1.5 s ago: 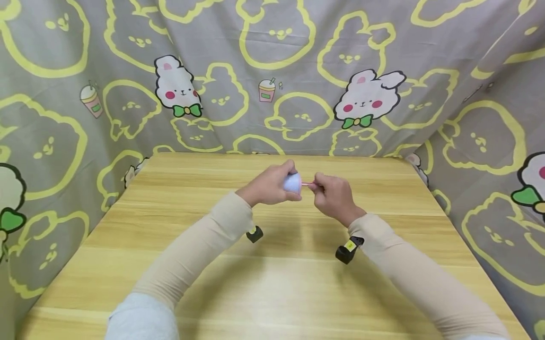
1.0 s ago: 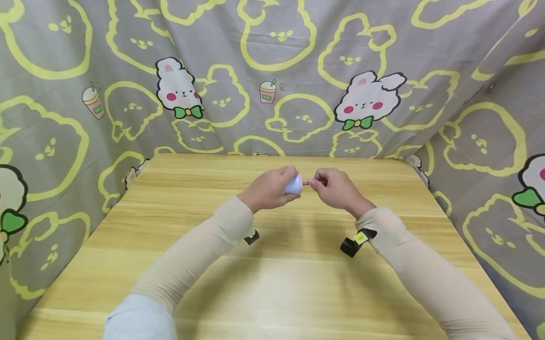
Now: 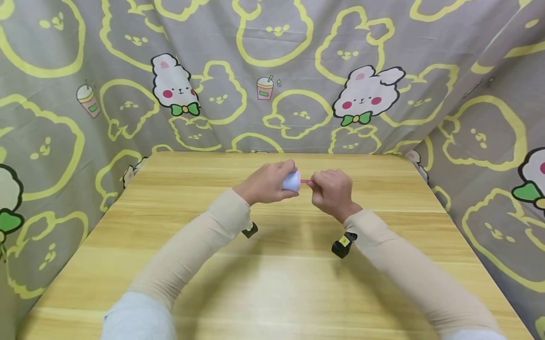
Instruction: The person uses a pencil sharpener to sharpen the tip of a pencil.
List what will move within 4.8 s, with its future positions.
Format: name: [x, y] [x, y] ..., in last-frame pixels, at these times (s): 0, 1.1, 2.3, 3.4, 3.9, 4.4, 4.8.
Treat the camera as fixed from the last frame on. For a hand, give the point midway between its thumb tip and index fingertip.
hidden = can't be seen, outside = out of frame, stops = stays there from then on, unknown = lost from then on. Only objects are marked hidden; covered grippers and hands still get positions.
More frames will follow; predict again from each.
right hand: [313, 181] [312, 179] [305, 181] [302, 183] [304, 181] [304, 185] [306, 186]

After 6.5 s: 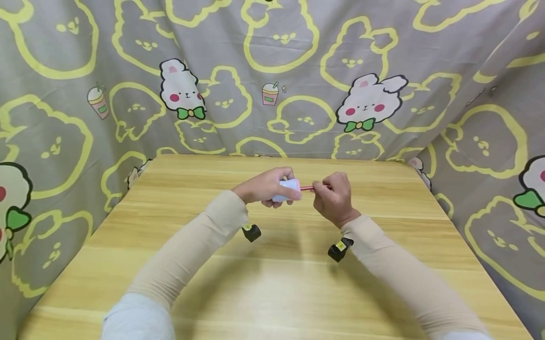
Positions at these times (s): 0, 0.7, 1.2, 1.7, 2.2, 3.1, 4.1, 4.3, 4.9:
right hand: [313, 185] [317, 196] [317, 187] [319, 193] [314, 194] [316, 193] [315, 194] [314, 194] [311, 182]

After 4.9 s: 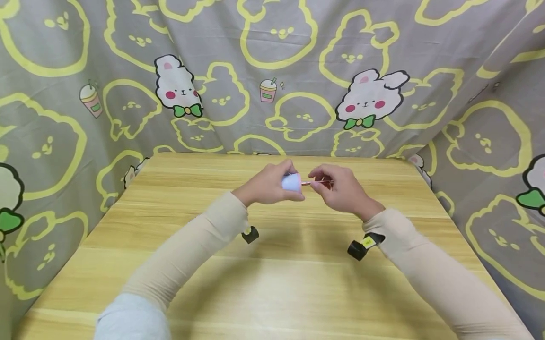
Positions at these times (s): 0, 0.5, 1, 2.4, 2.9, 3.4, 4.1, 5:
lavender and pink pencil sharpener: [291, 183] [291, 195] [294, 194] [294, 193] [291, 182] [293, 183] [292, 183] [296, 188]
red pencil: [315, 182] [318, 190] [311, 194] [311, 193] [312, 183] [312, 184] [311, 183] [312, 189]
right hand: [310, 182] [316, 186] [311, 197] [312, 198] [308, 182] [312, 182] [306, 184] [316, 191]

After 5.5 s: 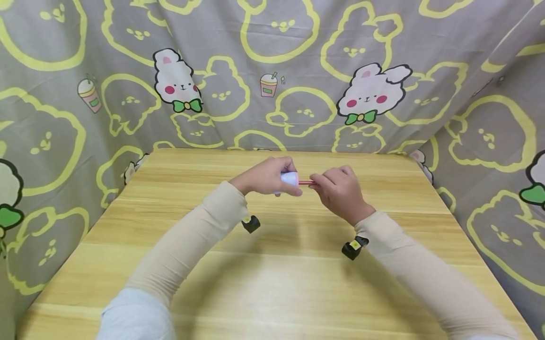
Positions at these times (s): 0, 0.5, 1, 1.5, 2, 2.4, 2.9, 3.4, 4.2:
lavender and pink pencil sharpener: [289, 180] [291, 181] [292, 177] [295, 184] [298, 188] [293, 180] [292, 180] stops

